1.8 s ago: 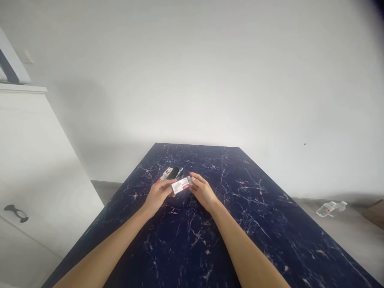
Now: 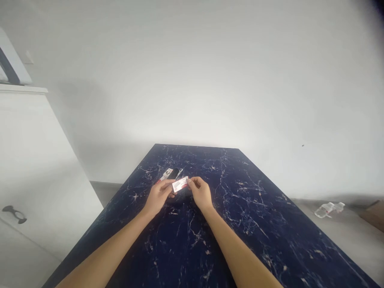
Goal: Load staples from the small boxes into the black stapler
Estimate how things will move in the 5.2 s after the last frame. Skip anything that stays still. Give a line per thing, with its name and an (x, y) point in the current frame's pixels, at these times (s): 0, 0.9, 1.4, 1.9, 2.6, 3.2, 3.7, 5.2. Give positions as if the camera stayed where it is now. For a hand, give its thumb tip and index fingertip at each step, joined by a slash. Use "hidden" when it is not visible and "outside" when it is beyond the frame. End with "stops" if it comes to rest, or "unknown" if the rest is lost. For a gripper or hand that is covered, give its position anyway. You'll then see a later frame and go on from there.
white staple box with red sides: (180, 185) (181, 184) (183, 184) (178, 183) (184, 184) (183, 195) (184, 189) (185, 194)
left hand: (174, 186)/(176, 182) (176, 185)/(176, 182) (176, 187)/(178, 182) (173, 185)/(175, 179) (178, 186)/(178, 183) (183, 196)/(184, 187) (182, 195)/(183, 185) (186, 197)/(185, 186)
right hand: (189, 179)/(189, 182) (191, 181)/(192, 182) (193, 177)/(191, 179) (187, 181)/(185, 177) (195, 178)/(193, 175) (193, 184)/(188, 183) (195, 177)/(192, 175) (192, 180)/(190, 179)

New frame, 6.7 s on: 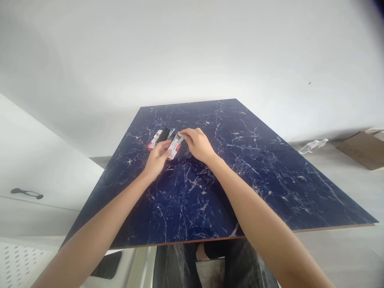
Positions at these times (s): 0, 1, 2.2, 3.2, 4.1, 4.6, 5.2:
black stapler with orange button: (163, 135) (163, 135) (163, 135) (159, 143) (199, 140) (199, 138) (202, 146)
white staple box with red sides: (175, 146) (176, 146) (136, 143) hidden hidden hidden (170, 172)
small white box with dark picture: (158, 134) (158, 134) (158, 134) (158, 134) (158, 134) (170, 132) (189, 165)
staple box with red top band: hidden hidden hidden hidden (168, 150) (186, 198) (186, 198)
left hand: (172, 151)/(172, 142) (173, 150)/(172, 141) (136, 143)/(138, 141) (154, 145)/(155, 148) (168, 156)/(168, 146) (173, 139)/(175, 138) (179, 148)/(181, 146)
right hand: (187, 134)/(179, 135) (184, 137)/(180, 133) (177, 145)/(176, 139) (172, 144)/(163, 130) (209, 145)/(211, 144) (209, 143)/(207, 141) (213, 147)/(208, 139)

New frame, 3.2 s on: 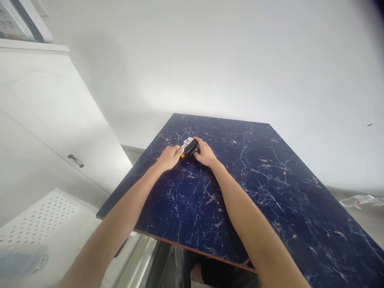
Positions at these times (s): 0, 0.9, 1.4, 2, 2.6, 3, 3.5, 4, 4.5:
black stapler with orange button: (190, 150) (226, 157) (227, 155) (227, 164) (218, 163) stops
white staple box with red sides: hidden hidden hidden (191, 178) (191, 178) (195, 178) (200, 184) (201, 187) (205, 186)
small white box with dark picture: (188, 142) (188, 142) (199, 142) (211, 177) (211, 177) (211, 177) (213, 180) (214, 183) hidden
staple box with red top band: hidden (195, 158) (202, 208) stops
left hand: (184, 150)/(182, 152) (193, 163)/(195, 154) (200, 149)/(202, 148) (207, 160)/(207, 158) (205, 161)/(205, 157) (192, 181)/(196, 172) (197, 173)/(199, 168) (191, 188)/(197, 172) (199, 190)/(198, 175)
right hand: (198, 153)/(193, 138) (235, 164)/(236, 164) (235, 162)/(233, 160) (238, 167)/(235, 159) (231, 172)/(228, 160) (252, 163)/(250, 164) (215, 190)/(209, 177) (217, 193)/(211, 184) (211, 196)/(210, 177)

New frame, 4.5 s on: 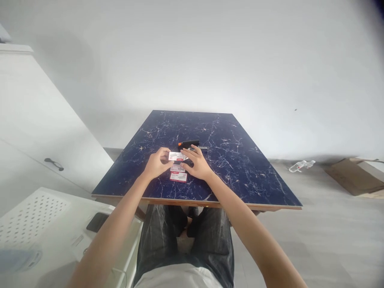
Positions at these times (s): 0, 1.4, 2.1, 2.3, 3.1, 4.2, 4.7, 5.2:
white staple box with red sides: (176, 156) (184, 153) (180, 151) (180, 151) (183, 153) stops
left hand: (174, 162)/(173, 152) (179, 153)/(180, 146) (174, 150)/(175, 145) (174, 149)/(175, 145) (177, 150)/(176, 148) (181, 155)/(180, 151) stops
right hand: (183, 164)/(182, 152) (193, 151)/(193, 147) (196, 154)/(195, 150) (194, 156)/(192, 151) (199, 149)/(197, 150) (195, 151)/(194, 156) (194, 152)/(194, 159) (191, 157)/(189, 160)

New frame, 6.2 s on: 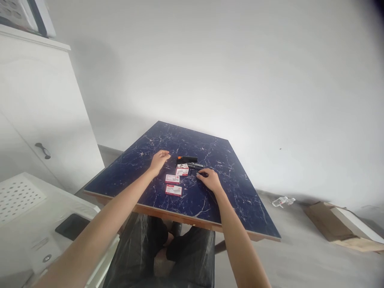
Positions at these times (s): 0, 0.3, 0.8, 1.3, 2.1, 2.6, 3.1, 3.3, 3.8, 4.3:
black stapler with orange button: (187, 160) (187, 160) (187, 160) (188, 159) (188, 159) (188, 158) (190, 157) (191, 158) (191, 158) (196, 160)
left hand: (171, 155)/(170, 154) (178, 153)/(178, 152) (182, 147)/(183, 149) (186, 161)/(184, 159) (187, 160)/(182, 159) (182, 158)/(185, 156) (186, 158)/(187, 154) (184, 158)/(185, 153) (182, 159)/(184, 155) (188, 164)/(190, 158)
right hand: (200, 173)/(199, 172) (208, 163)/(206, 162) (208, 157)/(208, 156) (200, 163)/(199, 161) (199, 164)/(196, 163) (209, 163)/(208, 159) (193, 169)/(202, 155) (197, 167)/(204, 154) (199, 165)/(197, 160) (202, 164)/(202, 159)

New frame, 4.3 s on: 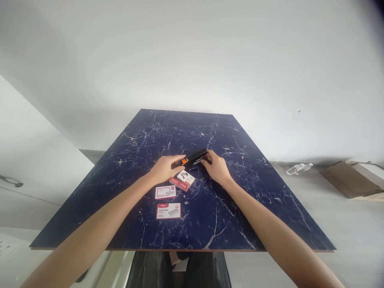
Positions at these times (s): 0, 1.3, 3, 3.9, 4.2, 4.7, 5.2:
black stapler with orange button: (194, 158) (203, 160) stops
white staple box with red sides: (179, 183) (177, 172) (179, 179) (188, 171) hidden hidden hidden
small white box with dark picture: (186, 178) (197, 181) (192, 157) stops
white staple box with thin red border: (166, 191) (166, 191) (173, 193) (178, 165) (188, 173) (186, 173) (184, 182)
staple box with red top band: (169, 210) (169, 210) (182, 212) (189, 195) (194, 202) (193, 205) (193, 181)
left hand: (183, 168)/(186, 157) (181, 169)/(179, 158) (166, 205)/(188, 171) (177, 176)/(182, 163) (190, 185)/(192, 171) (183, 186)/(187, 168) (185, 194)/(192, 163)
right hand: (203, 161)/(202, 153) (201, 188)/(190, 175) (184, 229)/(173, 208) (196, 214)/(185, 190) (198, 218)/(185, 198) (199, 216)/(186, 194) (193, 192)/(188, 171)

